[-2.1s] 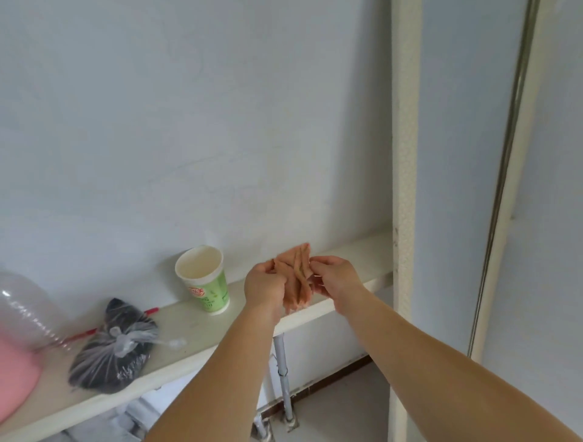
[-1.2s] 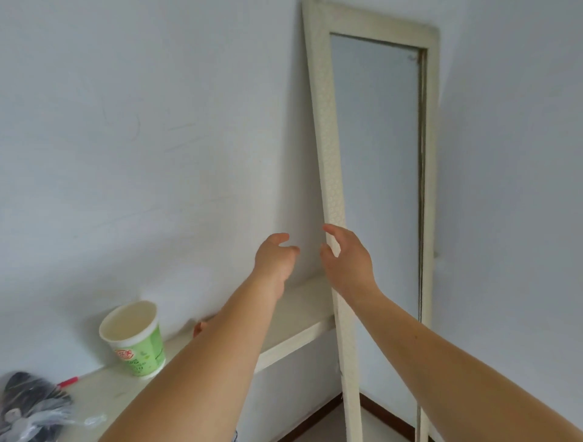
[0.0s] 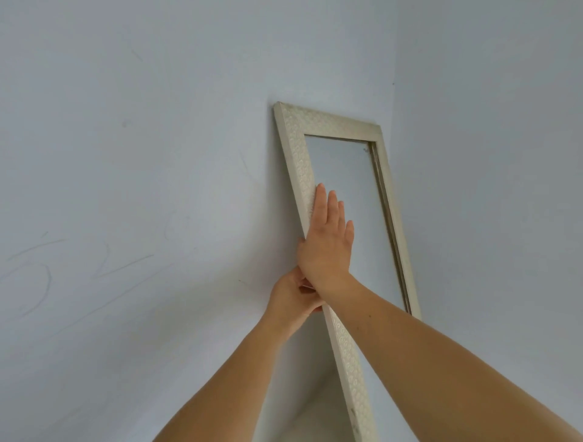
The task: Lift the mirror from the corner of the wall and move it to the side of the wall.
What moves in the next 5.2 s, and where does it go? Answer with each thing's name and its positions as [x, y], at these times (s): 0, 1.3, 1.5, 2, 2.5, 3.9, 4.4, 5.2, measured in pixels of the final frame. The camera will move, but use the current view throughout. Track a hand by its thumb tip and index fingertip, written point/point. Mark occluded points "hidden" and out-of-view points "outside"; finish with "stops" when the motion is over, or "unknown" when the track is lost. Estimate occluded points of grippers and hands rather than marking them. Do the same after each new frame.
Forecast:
tall white-framed mirror: [364, 278] [574, 321] outside outside outside outside outside outside
left hand: [332, 294]/[330, 276] outside outside [575, 310]/[557, 255] [549, 257]/[537, 238] outside outside outside
right hand: [312, 236]/[326, 183] outside outside outside outside outside outside unknown

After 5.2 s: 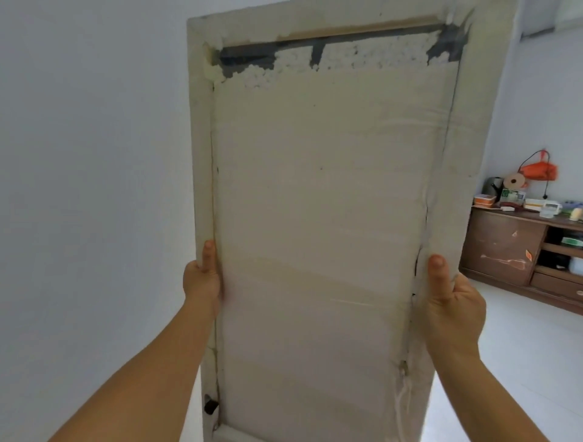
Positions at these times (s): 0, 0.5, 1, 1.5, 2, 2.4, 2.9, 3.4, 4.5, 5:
tall white-framed mirror: [321, 255] [453, 257] [555, 265] [536, 269] [523, 276] [533, 280] outside outside outside outside
left hand: [204, 236]/[216, 267] [328, 233]/[328, 259] [409, 237]/[411, 254] [407, 249]/[411, 267] [412, 268]/[412, 286] [415, 273]/[416, 291] [456, 261]/[456, 288] outside outside outside
right hand: [443, 256]/[435, 296] outside outside outside outside outside outside outside outside outside

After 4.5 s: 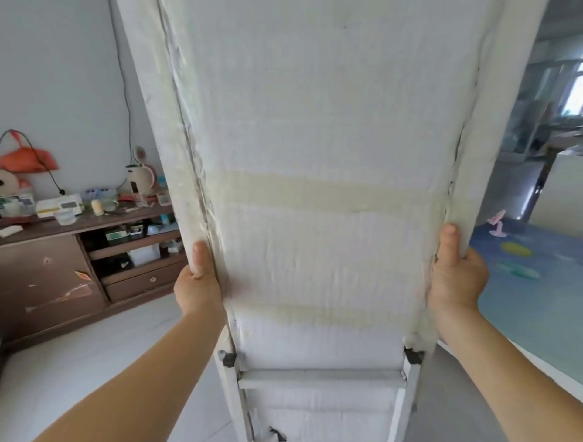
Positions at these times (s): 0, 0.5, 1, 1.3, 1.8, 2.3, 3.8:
tall white-framed mirror: [326, 210] [278, 159] [276, 142] [281, 138] [286, 132] [296, 127] [309, 124]
left hand: [193, 240]/[214, 272] [203, 179]/[214, 199] [226, 155]/[232, 168] [239, 148]/[245, 159] [253, 141]/[257, 149] [270, 136]/[272, 143] [292, 128]/[294, 134]
right hand: [450, 225]/[433, 253] [341, 164]/[342, 189] [320, 153]/[315, 165] [315, 142]/[314, 154] [313, 136]/[312, 143] [318, 131]/[317, 140] [322, 127]/[322, 134]

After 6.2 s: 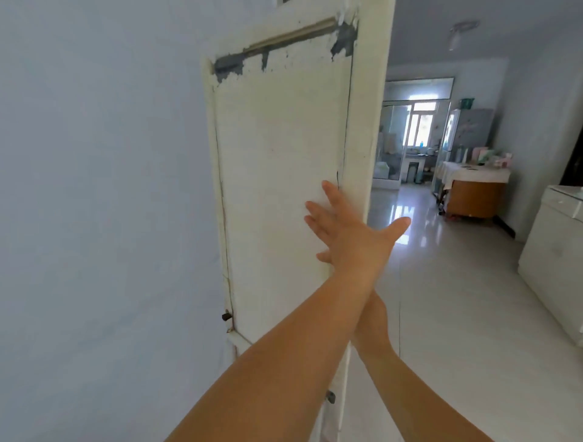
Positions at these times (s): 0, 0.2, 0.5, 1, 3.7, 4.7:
tall white-framed mirror: [287, 246] [276, 246] [272, 246] [256, 249] [85, 218] [103, 231]
left hand: [409, 217]/[324, 181] [365, 220]/[298, 180] [339, 236]/[288, 181] [320, 228]/[271, 183] outside [104, 189]/[131, 199]

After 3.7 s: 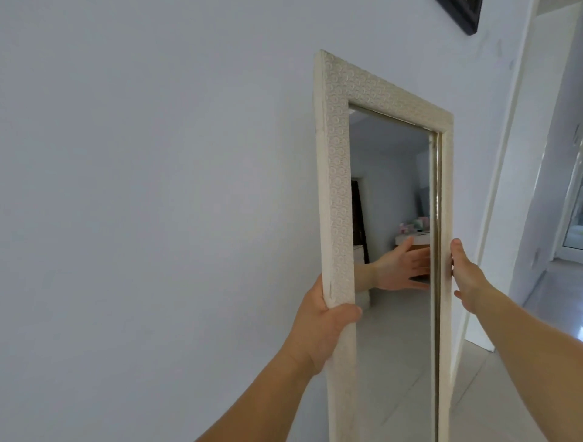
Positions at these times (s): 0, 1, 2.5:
tall white-framed mirror: [392, 292] [359, 293] [371, 293]
left hand: [364, 316]/[363, 277] [368, 250]/[378, 260] [323, 258]/[317, 256]
right hand: [456, 238]/[445, 251] [419, 239]/[415, 248] [425, 246]/[421, 253]

